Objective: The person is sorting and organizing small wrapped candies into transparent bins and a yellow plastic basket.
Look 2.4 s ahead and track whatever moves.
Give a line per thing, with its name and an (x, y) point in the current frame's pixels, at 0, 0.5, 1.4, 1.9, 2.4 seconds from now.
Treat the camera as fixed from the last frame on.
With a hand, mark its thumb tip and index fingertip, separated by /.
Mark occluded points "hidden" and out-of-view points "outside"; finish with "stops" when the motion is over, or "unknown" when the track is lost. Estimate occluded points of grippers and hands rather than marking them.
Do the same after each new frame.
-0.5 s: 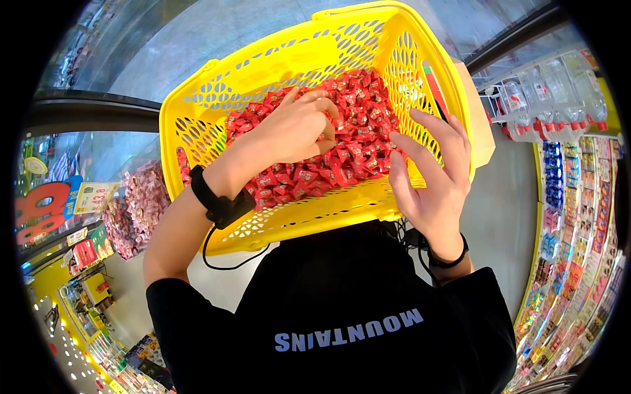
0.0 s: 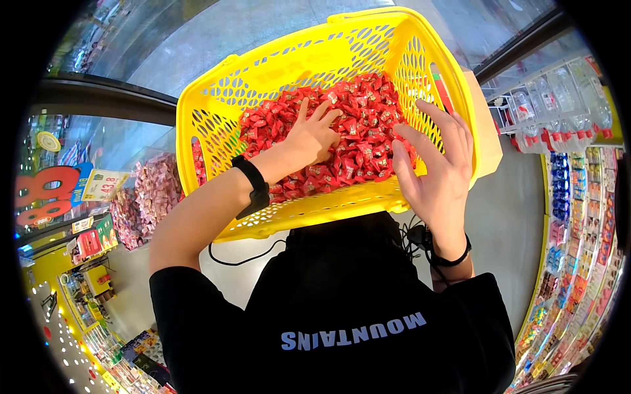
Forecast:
red wrapped candy: (333, 150) (346, 138) (244, 186) hidden hidden
left hand: (324, 159)/(333, 144) (339, 149)/(337, 138) (241, 211)/(229, 200) (184, 209)/(175, 212) (200, 204)/(189, 198)
right hand: (400, 145)/(405, 130) (383, 156)/(389, 134) (266, 208)/(262, 194) (239, 204)/(228, 193) (248, 206)/(239, 198)

